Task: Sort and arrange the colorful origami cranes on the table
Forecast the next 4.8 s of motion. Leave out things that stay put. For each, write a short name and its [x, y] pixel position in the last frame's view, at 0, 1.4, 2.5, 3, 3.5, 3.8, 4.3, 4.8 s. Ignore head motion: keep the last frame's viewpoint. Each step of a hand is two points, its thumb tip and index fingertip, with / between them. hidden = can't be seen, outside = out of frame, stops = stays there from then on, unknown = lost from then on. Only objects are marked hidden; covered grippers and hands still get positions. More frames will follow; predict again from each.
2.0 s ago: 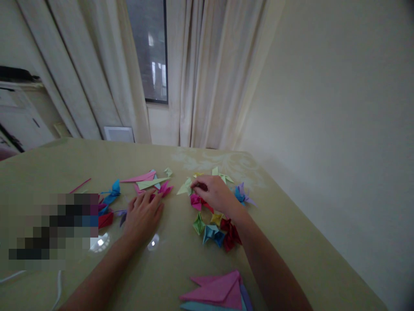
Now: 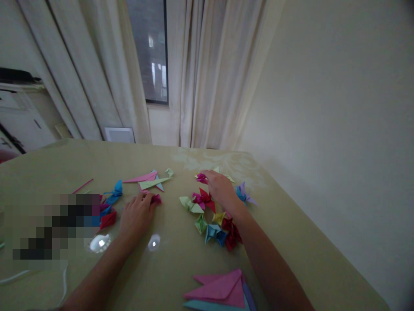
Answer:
magenta origami crane: [202, 179] [208, 190] stops
pink folded paper: hidden [147, 208] [147, 208] [156, 208] [155, 212] [161, 200] [180, 212] [228, 263]
left hand: [154, 202]/[154, 200] [173, 205]/[176, 205] [220, 248]/[228, 226] [154, 207]/[152, 200] [161, 213]/[157, 212] [157, 203]/[161, 203] [171, 217]/[174, 217] [180, 221]/[186, 214]
right hand: [208, 181]/[200, 176] [221, 191]/[216, 192] [237, 230]/[236, 215] [233, 243]/[230, 219] [194, 221]/[194, 200] [172, 212]/[169, 194] [181, 211]/[180, 206] [249, 266]/[246, 266]

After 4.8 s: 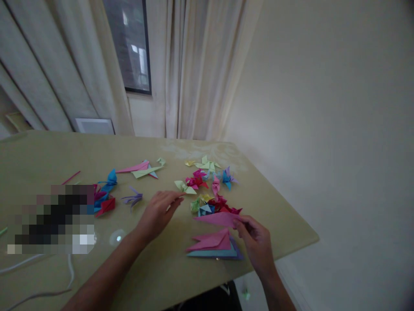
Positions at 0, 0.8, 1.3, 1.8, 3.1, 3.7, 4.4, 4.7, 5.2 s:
pink folded paper: [220, 220] [213, 241] stops
purple origami crane: [133, 199] [166, 197] [176, 202] [194, 159] hidden [189, 171] stops
blue origami crane: [98, 205] [98, 205] [98, 205] hidden [146, 190] [164, 195] [203, 202] stops
magenta origami crane: [97, 194] [97, 194] [97, 194] hidden [151, 191] [153, 180] [159, 194] [172, 195] [178, 191]
blue origami crane: [110, 181] [110, 181] [110, 181] hidden [138, 176] [142, 176] stops
left hand: [179, 198]/[183, 194] [171, 196]/[167, 172] [179, 203]/[175, 183] unknown
right hand: [235, 221]/[232, 223] [226, 232]/[223, 227] [177, 196]/[177, 192] [198, 160]/[195, 157] [184, 173]/[180, 169] [175, 189]/[173, 191] [198, 182]/[192, 181] [179, 189]/[177, 185] [176, 182]/[183, 190]

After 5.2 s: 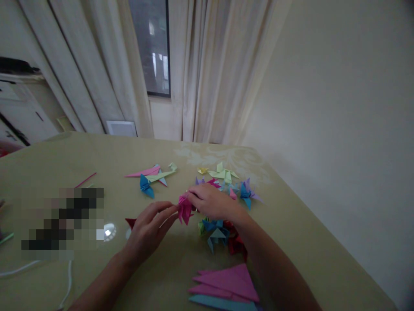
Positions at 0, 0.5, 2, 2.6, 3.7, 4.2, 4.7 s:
magenta origami crane: [184, 208] [176, 207] [178, 202] [186, 191] [173, 196] [186, 215] [184, 209]
blue origami crane: [146, 186] [146, 186] [146, 186] [150, 191] [152, 186] [152, 185] [156, 188]
left hand: [172, 214]/[178, 208] [170, 207]/[173, 207] [167, 205]/[168, 202] [151, 199]/[151, 191] [146, 190]/[151, 187] [151, 191]/[152, 186] [154, 193]/[154, 191]
right hand: [183, 195]/[191, 206] [186, 191]/[185, 194] [183, 197]/[180, 199] [188, 189]/[189, 188] [183, 201]/[178, 202] [175, 211]/[179, 212] [187, 203]/[181, 203]

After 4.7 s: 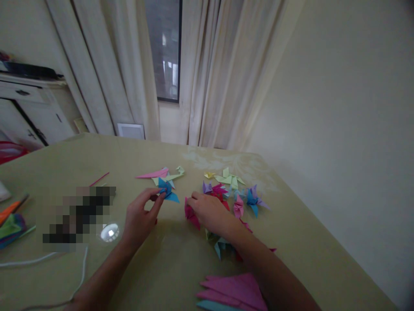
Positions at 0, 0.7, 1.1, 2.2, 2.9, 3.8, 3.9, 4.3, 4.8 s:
blue origami crane: [168, 190] [191, 185] [195, 185] [200, 191] stops
red origami piece: hidden hidden hidden [181, 208] [283, 210] [268, 224] stops
bunch of colorful folded papers: [162, 175] [162, 175] [162, 175] hidden [165, 175] [167, 173] [169, 176] [158, 180] [201, 159]
left hand: [165, 194]/[164, 192] [163, 193]/[162, 189] [162, 211]/[160, 206] [181, 211]/[178, 194] [171, 179]/[162, 172] [169, 178]/[164, 171] [175, 181]/[165, 175] [164, 180]/[165, 180] [206, 173]/[206, 163]
right hand: [195, 206]/[188, 206] [195, 186]/[194, 187] [200, 185]/[198, 188] [186, 208]/[187, 208] [283, 212]/[281, 212] [272, 215]/[274, 225] [272, 214]/[276, 226] [271, 213]/[274, 226] [252, 196]/[247, 194]

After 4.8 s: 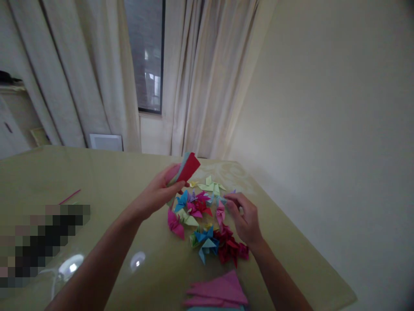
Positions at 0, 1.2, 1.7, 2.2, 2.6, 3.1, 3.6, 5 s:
bunch of colorful folded papers: [184, 169] [202, 179] [205, 181] [205, 180] [203, 177] [205, 177] [221, 169] [191, 182]
left hand: [188, 182]/[189, 172] [199, 179]/[193, 184] [189, 171]/[183, 174] [178, 167]/[171, 172] [185, 173]/[176, 174] [194, 182]/[184, 180] [178, 164]/[181, 164] [203, 180]/[204, 187]
right hand: [229, 199]/[225, 198] [205, 177]/[207, 176] [209, 179]/[212, 177] [208, 179]/[211, 179] [208, 173]/[209, 169] [212, 170]/[213, 170] [234, 165]/[233, 164] [198, 186]/[191, 171]

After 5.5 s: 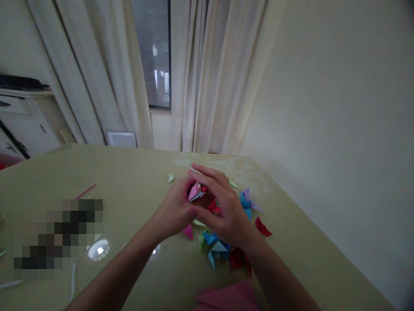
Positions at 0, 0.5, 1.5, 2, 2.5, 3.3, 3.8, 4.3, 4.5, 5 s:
bunch of colorful folded papers: [197, 191] [203, 201] [205, 206] [202, 207] [201, 209] [195, 189] [217, 162] [219, 162] stops
left hand: [215, 197]/[215, 188] [219, 209]/[225, 202] [219, 211]/[230, 203] [213, 212]/[222, 200] [211, 217]/[206, 223] [201, 189]/[191, 188] [187, 174]/[187, 163] [183, 172]/[188, 166] [182, 171]/[184, 167] [183, 167]/[183, 160]
right hand: [184, 210]/[188, 170] [185, 211]/[182, 177] [190, 210]/[178, 198] [186, 225]/[183, 198] [186, 222]/[188, 208] [203, 193]/[203, 193] [243, 161]/[245, 161] [246, 161]/[248, 161] [247, 162]/[249, 161] [252, 161]/[254, 156]

